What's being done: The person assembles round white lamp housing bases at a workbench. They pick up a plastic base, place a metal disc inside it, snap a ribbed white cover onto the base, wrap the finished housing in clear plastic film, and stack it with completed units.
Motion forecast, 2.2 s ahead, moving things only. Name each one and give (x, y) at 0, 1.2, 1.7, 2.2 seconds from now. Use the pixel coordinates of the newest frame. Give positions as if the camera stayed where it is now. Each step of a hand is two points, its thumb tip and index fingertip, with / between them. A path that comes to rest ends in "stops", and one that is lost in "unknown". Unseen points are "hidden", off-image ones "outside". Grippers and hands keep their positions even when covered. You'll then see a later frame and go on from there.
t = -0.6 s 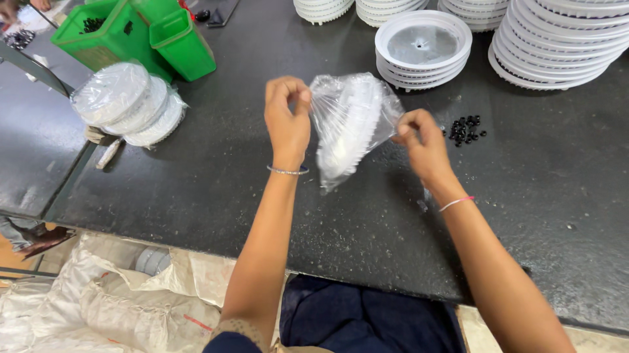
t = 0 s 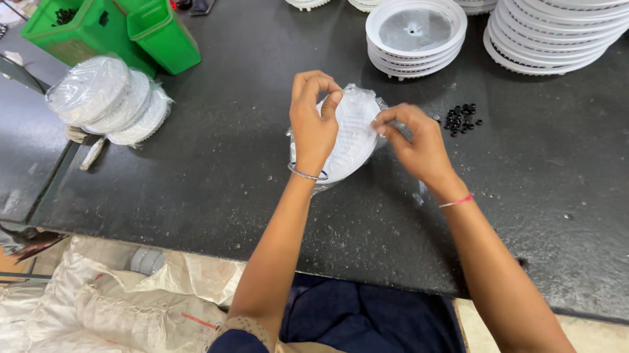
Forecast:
round white ribbed lamp housing: (346, 135) (354, 148) (369, 133) (375, 130)
clear plastic bag: (344, 135) (368, 147) (296, 152) (252, 170)
left hand: (337, 93)/(333, 92) (306, 128)/(303, 132) (235, 139)/(229, 141) (245, 188)/(229, 187)
right hand: (378, 129)/(380, 112) (409, 135)/(411, 132) (418, 120)/(415, 126) (426, 122)/(423, 124)

